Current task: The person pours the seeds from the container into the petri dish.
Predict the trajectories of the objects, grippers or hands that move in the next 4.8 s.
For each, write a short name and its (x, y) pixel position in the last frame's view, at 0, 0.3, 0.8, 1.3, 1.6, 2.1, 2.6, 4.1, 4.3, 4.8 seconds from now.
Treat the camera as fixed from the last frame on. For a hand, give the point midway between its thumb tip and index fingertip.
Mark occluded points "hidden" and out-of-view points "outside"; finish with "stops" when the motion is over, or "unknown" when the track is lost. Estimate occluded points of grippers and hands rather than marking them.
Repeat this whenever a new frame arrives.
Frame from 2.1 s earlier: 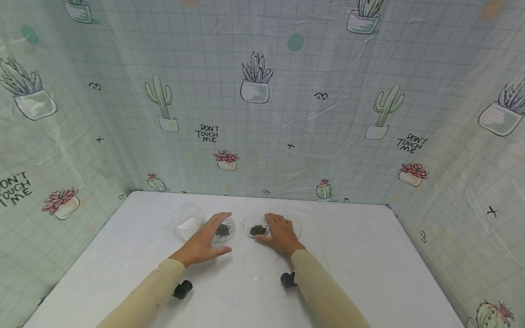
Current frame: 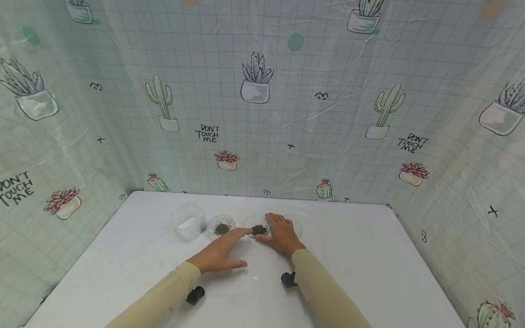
clear petri dish lid: (258, 263) (258, 263) (258, 263) (258, 263) (258, 263) (258, 263) (255, 262) (253, 240) (254, 238) (256, 231)
left hand: (248, 249) (250, 253) (254, 259) (257, 264) (259, 266) (261, 266) (258, 265) (255, 239) (256, 237) (257, 233)

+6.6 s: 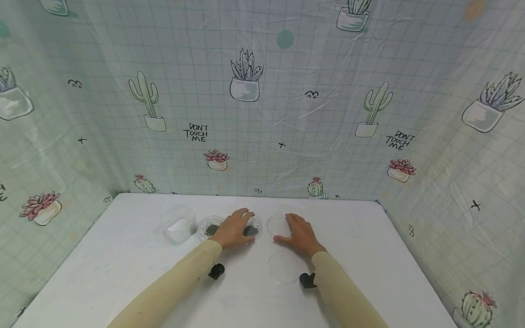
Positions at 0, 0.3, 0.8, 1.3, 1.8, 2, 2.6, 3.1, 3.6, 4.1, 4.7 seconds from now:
left hand: (252, 227) (252, 227) (252, 228) (251, 228) (243, 225) (240, 225) (230, 222) (221, 218) (211, 216) (195, 216) (187, 218)

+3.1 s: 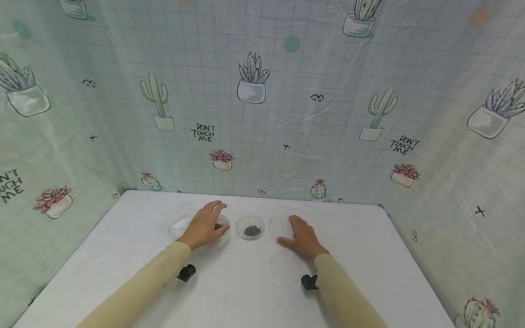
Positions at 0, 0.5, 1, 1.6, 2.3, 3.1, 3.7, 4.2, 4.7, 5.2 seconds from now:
translucent plastic seed container: (180, 221) (180, 221) (180, 221) (180, 221) (186, 219) (185, 219) (184, 217) (187, 213) (194, 209) (208, 208)
left hand: (225, 217) (216, 215) (200, 215) (192, 216) (185, 215) (179, 217) (176, 212) (179, 207) (186, 204) (203, 207)

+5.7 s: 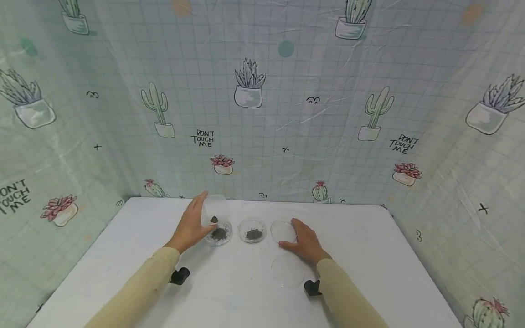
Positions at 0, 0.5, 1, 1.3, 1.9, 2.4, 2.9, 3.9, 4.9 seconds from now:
translucent plastic seed container: (215, 210) (221, 210) (224, 209) (227, 210) (231, 209) (234, 209) (240, 209) (252, 210) (264, 214)
left hand: (210, 210) (217, 211) (220, 210) (221, 210) (226, 209) (230, 209) (236, 209) (250, 210) (262, 213)

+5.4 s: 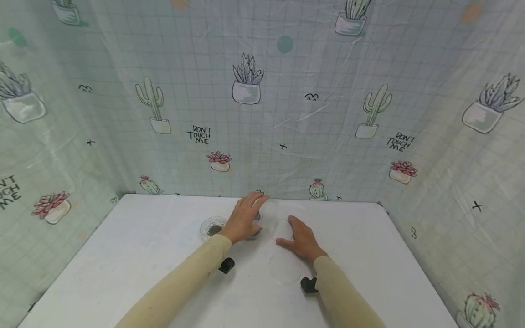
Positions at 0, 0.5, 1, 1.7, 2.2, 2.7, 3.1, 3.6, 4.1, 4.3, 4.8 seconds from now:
translucent plastic seed container: (265, 212) (268, 214) (271, 215) (274, 215) (276, 217) (278, 218) stops
left hand: (263, 212) (268, 214) (271, 214) (274, 214) (275, 214) (277, 217) (280, 217) stops

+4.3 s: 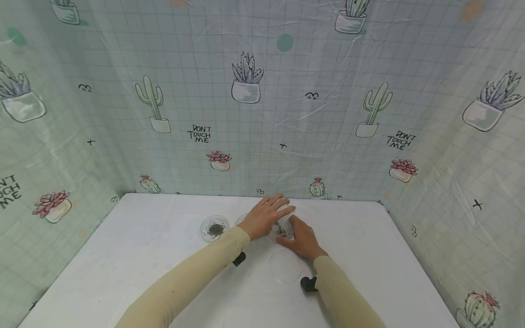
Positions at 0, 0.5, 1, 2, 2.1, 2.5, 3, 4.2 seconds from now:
translucent plastic seed container: (280, 219) (281, 219) (281, 220) (278, 216) (277, 215) (274, 214) (271, 213) (259, 209)
left hand: (282, 216) (283, 216) (285, 217) (278, 214) (277, 214) (273, 212) (269, 211) (258, 208)

